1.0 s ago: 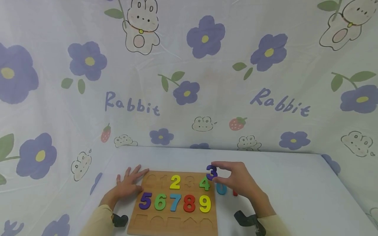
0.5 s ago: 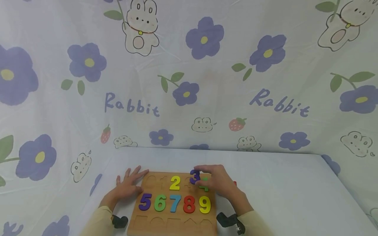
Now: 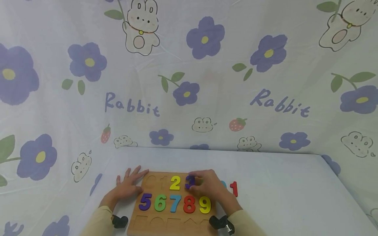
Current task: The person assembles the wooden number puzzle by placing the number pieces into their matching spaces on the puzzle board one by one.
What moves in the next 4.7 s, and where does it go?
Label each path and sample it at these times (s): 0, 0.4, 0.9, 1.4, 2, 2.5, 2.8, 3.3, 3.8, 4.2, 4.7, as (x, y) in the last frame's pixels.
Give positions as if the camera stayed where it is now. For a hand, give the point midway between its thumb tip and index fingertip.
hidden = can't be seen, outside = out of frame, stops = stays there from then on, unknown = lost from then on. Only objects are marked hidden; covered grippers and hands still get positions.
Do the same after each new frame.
red number 1 piece: (234, 189) (234, 189) (234, 189) (234, 189) (234, 189) (234, 189) (234, 189) (234, 189) (235, 188) (225, 179) (197, 170)
right hand: (192, 175) (191, 177) (194, 174) (214, 173) (236, 176) (236, 179) (234, 180) (232, 182) (233, 180) (224, 173) (199, 165)

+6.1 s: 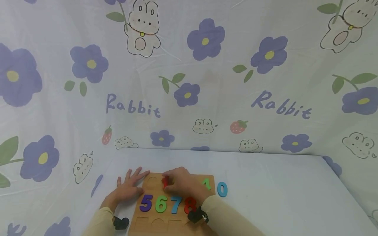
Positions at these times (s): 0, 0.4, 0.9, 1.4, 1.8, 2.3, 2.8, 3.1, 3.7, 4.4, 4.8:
blue number 0 piece: (222, 189) (222, 189) (222, 189) (222, 189) (222, 189) (222, 189) (222, 189) (222, 189) (223, 189) (194, 173) (167, 173)
right hand: (169, 176) (168, 177) (169, 175) (185, 170) (208, 173) (224, 178) (224, 180) (223, 181) (222, 181) (196, 168) (171, 167)

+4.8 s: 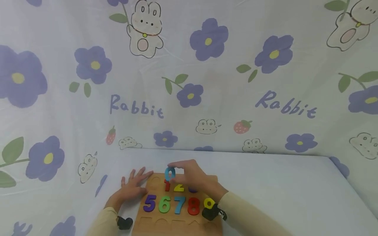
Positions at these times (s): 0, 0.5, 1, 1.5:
blue number 0 piece: (170, 174) (158, 180) (155, 183) (155, 183)
right hand: (174, 168) (162, 173) (159, 176) (160, 175)

